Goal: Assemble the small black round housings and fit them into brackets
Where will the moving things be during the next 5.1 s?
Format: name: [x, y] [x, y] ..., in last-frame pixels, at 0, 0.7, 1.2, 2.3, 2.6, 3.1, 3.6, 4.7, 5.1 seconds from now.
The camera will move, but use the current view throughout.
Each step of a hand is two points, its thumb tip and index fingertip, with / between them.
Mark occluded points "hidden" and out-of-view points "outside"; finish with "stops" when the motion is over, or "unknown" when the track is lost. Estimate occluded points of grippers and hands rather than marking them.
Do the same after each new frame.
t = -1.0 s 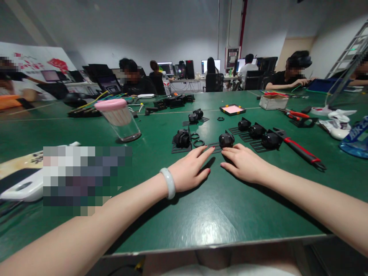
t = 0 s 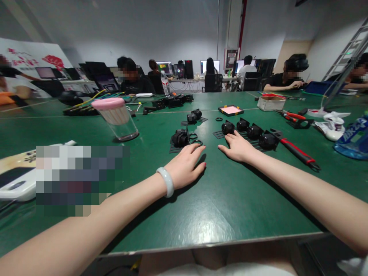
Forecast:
black round housing with slotted bracket: [180, 140] [182, 140] [183, 142] [202, 156] [203, 156] [205, 158] [205, 156] [206, 157] [207, 161]
black ring nut: [197, 143] [197, 143] [197, 143] [218, 155] [218, 155] [219, 157] [218, 156] [220, 156] [219, 160]
left hand: [206, 164]/[208, 148] [187, 142]/[183, 127] [190, 146]/[190, 134] [204, 167]/[208, 147] [203, 165]/[207, 147] [203, 165]/[206, 148] [205, 165]/[205, 150] [206, 164]/[206, 151] [209, 169]/[209, 154]
right hand: [219, 146]/[225, 138] [222, 147]/[227, 140] [220, 152]/[217, 139] [218, 171]/[213, 147] [218, 169]/[212, 147] [218, 168]/[211, 150] [218, 167]/[211, 149] [218, 172]/[211, 143] [215, 177]/[209, 149]

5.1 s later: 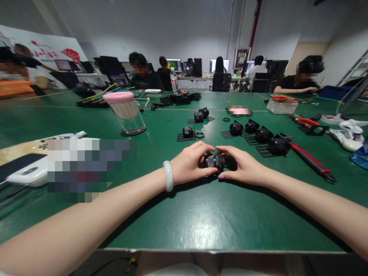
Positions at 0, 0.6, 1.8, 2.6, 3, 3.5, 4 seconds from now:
black round housing with slotted bracket: [214, 162] [213, 163] [212, 169] stops
black ring nut: [227, 161] [226, 163] [226, 170] [225, 166] [223, 168] [220, 167] [219, 168]
left hand: [215, 170]/[216, 155] [217, 169]/[214, 158] [223, 190]/[216, 151] [220, 184]/[218, 154] [220, 183]/[215, 162] stops
right hand: [221, 179]/[216, 149] [220, 181]/[215, 151] [219, 188]/[210, 155] [224, 179]/[217, 155] [224, 179]/[216, 160] [222, 180]/[215, 161] [221, 179]/[218, 165]

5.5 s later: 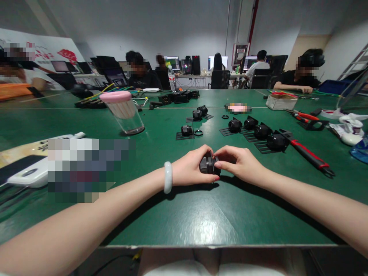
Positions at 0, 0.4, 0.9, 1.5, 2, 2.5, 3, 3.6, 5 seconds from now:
right hand: [216, 167]/[213, 160] [217, 172]/[215, 160] [217, 164]/[214, 161] [217, 159]/[215, 162] [218, 173]/[216, 159] [216, 161]/[215, 161] [217, 159]/[217, 163] [216, 157]/[215, 159] [221, 154]/[217, 154]

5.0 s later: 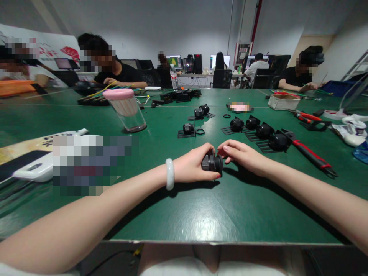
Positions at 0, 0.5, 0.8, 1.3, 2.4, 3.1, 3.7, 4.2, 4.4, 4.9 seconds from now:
left hand: [220, 177]/[218, 158] [219, 177]/[217, 158] [219, 177]/[216, 159] [219, 177]/[216, 159] [220, 178]/[217, 158] [219, 178]/[216, 159] [220, 181]/[215, 161] [218, 184]/[213, 163] [217, 184]/[212, 163] [213, 181]/[210, 161]
right hand: [223, 152]/[219, 152] [225, 177]/[221, 154] [223, 175]/[221, 156] [222, 172]/[220, 157] [220, 158]/[217, 158] [223, 175]/[217, 157] [220, 175]/[217, 161] [219, 176]/[216, 162] [217, 176]/[215, 162] [214, 174]/[213, 160]

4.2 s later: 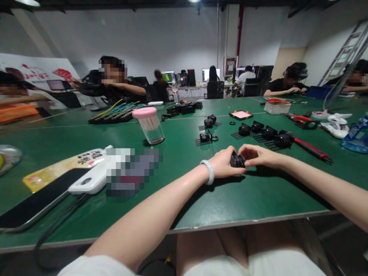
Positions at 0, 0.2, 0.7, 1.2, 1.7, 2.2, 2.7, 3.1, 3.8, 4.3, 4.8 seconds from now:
black round housing with slotted bracket: [236, 161] [236, 160] [233, 159] [229, 160] [230, 156] stops
black ring nut: [241, 160] [241, 160] [239, 158] [235, 158] [236, 154] stops
left hand: [246, 172]/[237, 158] [246, 172]/[237, 158] [242, 171]/[235, 157] [238, 170]/[232, 155] stops
right hand: [246, 166]/[240, 156] [246, 166]/[239, 157] [244, 164]/[237, 155] [239, 162]/[233, 153] [242, 165]/[235, 150] [244, 163]/[237, 150] [242, 163]/[236, 152] [241, 159]/[235, 151] [245, 156]/[238, 151] stops

